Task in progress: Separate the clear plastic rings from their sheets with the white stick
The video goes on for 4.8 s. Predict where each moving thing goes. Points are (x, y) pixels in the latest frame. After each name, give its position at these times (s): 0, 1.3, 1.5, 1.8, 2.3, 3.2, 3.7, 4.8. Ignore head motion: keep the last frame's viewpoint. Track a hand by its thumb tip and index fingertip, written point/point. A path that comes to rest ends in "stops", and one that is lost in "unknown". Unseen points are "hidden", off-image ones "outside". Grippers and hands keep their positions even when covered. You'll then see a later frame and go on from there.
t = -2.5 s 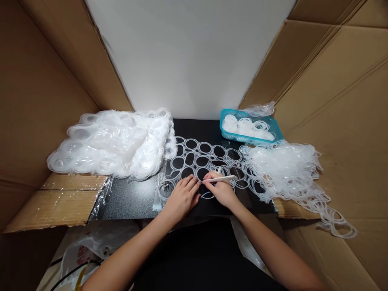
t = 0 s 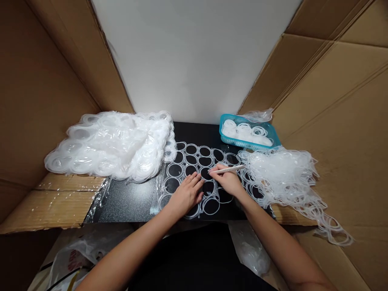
white stick: (227, 170) (227, 181) (231, 177) (233, 164) (229, 175) (226, 176) (231, 174) (280, 109)
left hand: (202, 192)/(205, 181) (201, 193)/(205, 182) (201, 193)/(205, 182) (201, 193)/(205, 183) (201, 194)/(205, 182) (201, 194)/(205, 183) (200, 196)/(205, 185) (200, 185)/(204, 177)
right hand: (212, 172)/(214, 175) (211, 181)/(214, 185) (212, 176)/(216, 181) (229, 158)/(232, 160) (208, 176)/(209, 178) (208, 178)/(210, 181) (219, 165)/(217, 168) (251, 117)/(260, 119)

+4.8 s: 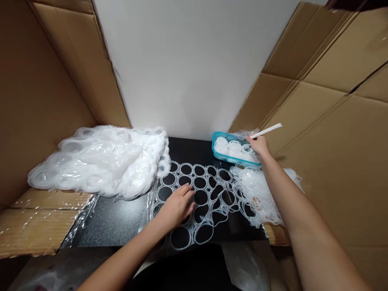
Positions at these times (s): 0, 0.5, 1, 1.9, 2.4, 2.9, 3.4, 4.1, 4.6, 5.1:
white stick: (266, 131) (220, 180) (215, 183) (217, 187) (214, 188) (216, 190) (204, 201) (224, 180) (212, 173) (211, 173)
clear plastic ring sheet: (197, 198) (197, 200) (196, 200) (196, 201) (196, 201) (196, 201) (197, 201) (196, 203) (192, 206) (193, 206)
left hand: (193, 202)/(197, 194) (196, 203)/(199, 189) (196, 203)/(198, 189) (194, 203)/(198, 190) (194, 203)/(198, 191) (193, 205)/(198, 192) (193, 205)/(198, 192) (196, 207)/(198, 193) (193, 193)/(195, 181) (193, 193)/(196, 181)
right hand: (241, 136)/(248, 138) (202, 181)/(203, 184) (202, 186)/(201, 188) (202, 188)/(204, 193) (202, 189)/(200, 191) (202, 190)/(199, 191) (200, 190)/(198, 193) (206, 181)/(208, 185) (199, 177)/(201, 181) (198, 177)/(199, 180)

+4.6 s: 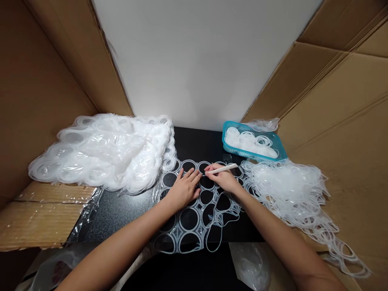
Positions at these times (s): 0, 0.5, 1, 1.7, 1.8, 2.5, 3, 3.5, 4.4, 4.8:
white stick: (221, 169) (220, 169) (264, 166) (233, 166) (230, 169) (241, 177) (318, 181) (215, 164) (212, 166) (207, 175)
left hand: (199, 189)/(202, 176) (199, 189)/(203, 177) (201, 190)/(203, 177) (198, 178)/(200, 168) (201, 180)/(202, 170) (201, 181)/(204, 180) (197, 184)/(199, 171) stops
right hand: (207, 173)/(209, 177) (206, 173)/(206, 176) (247, 159)/(247, 163) (216, 171)/(222, 171) (215, 175)/(221, 175) (225, 182)/(230, 182) (271, 169)/(274, 174) (201, 169)/(201, 170) (200, 169)/(198, 170) (199, 173)/(197, 174)

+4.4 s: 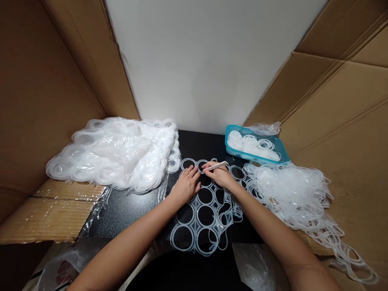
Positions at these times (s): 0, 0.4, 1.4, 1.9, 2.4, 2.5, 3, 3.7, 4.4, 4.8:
white stick: (216, 167) (210, 176) (239, 160) (269, 167) (257, 194) (252, 193) (247, 195) (249, 197) (344, 195) (219, 170)
clear plastic ring sheet: (204, 203) (203, 203) (207, 202) (209, 193) (210, 186) (210, 186) (210, 186) (210, 186) (208, 191) (205, 192)
clear plastic ring: hidden hidden hidden hidden (224, 198) (221, 200) (217, 202) (216, 202) hidden hidden
left hand: (199, 183)/(201, 173) (199, 183)/(201, 173) (198, 183)/(200, 172) (198, 170)/(201, 163) (201, 180)/(216, 187) (204, 185)/(211, 186) (192, 181)/(213, 188) (186, 180)/(206, 185) (195, 192)/(199, 182) (198, 189)/(199, 176)
right hand: (204, 170)/(202, 171) (203, 173)/(201, 175) (218, 160)/(224, 164) (245, 161)/(248, 162) (226, 193)/(230, 198) (228, 192)/(233, 197) (233, 198)/(235, 201) (234, 200)/(237, 204) (303, 178)/(312, 185) (200, 173)/(202, 176)

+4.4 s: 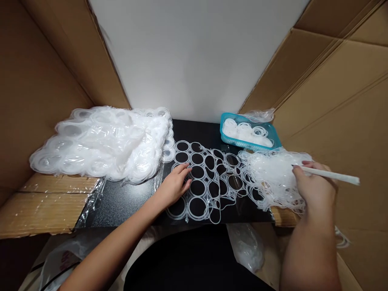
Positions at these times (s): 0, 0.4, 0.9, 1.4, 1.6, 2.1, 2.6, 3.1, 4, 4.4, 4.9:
white stick: (327, 175) (213, 158) (199, 169) (236, 148) (220, 160) (209, 173) (208, 174) (232, 170) (254, 171) (222, 178) (209, 198)
clear plastic ring sheet: (203, 178) (200, 180) (199, 179) (200, 179) (201, 179) (200, 179) (200, 177) (201, 176) (207, 170) (206, 168) (206, 166)
left hand: (190, 179)/(194, 170) (193, 177)/(194, 165) (193, 177)/(194, 166) (192, 174)/(193, 161) (192, 184)/(195, 172) (192, 190)/(195, 178) (191, 190)/(195, 177) (189, 188)/(193, 178) (209, 171)/(214, 168) (203, 195)/(205, 182) (201, 194)/(204, 183)
right hand: (292, 161)/(300, 167) (195, 162)/(197, 164) (194, 166)/(192, 169) (220, 148)/(219, 151) (200, 165)/(200, 167) (197, 177)/(196, 179) (197, 176)/(196, 178) (223, 160)/(219, 156) (237, 166)/(240, 169) (207, 180)/(206, 182) (204, 186)/(198, 187)

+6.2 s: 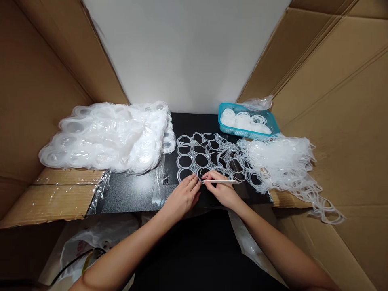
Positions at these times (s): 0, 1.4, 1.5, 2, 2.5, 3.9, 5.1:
white stick: (219, 182) (209, 184) (208, 187) (209, 196) (231, 161) (205, 180) (215, 159)
clear plastic ring sheet: (206, 158) (203, 161) (203, 161) (203, 161) (203, 163) stops
left hand: (199, 193)/(204, 183) (185, 205)/(189, 194) (185, 205)/(189, 194) (184, 205)/(190, 193) (183, 211)/(190, 200) (185, 196)/(188, 185) (193, 188)/(195, 177)
right hand: (206, 180)/(207, 184) (192, 189)/(196, 193) (192, 190)/(195, 195) (193, 193)/(194, 198) (216, 159)/(214, 160) (190, 183)/(191, 187) (202, 170)/(207, 169)

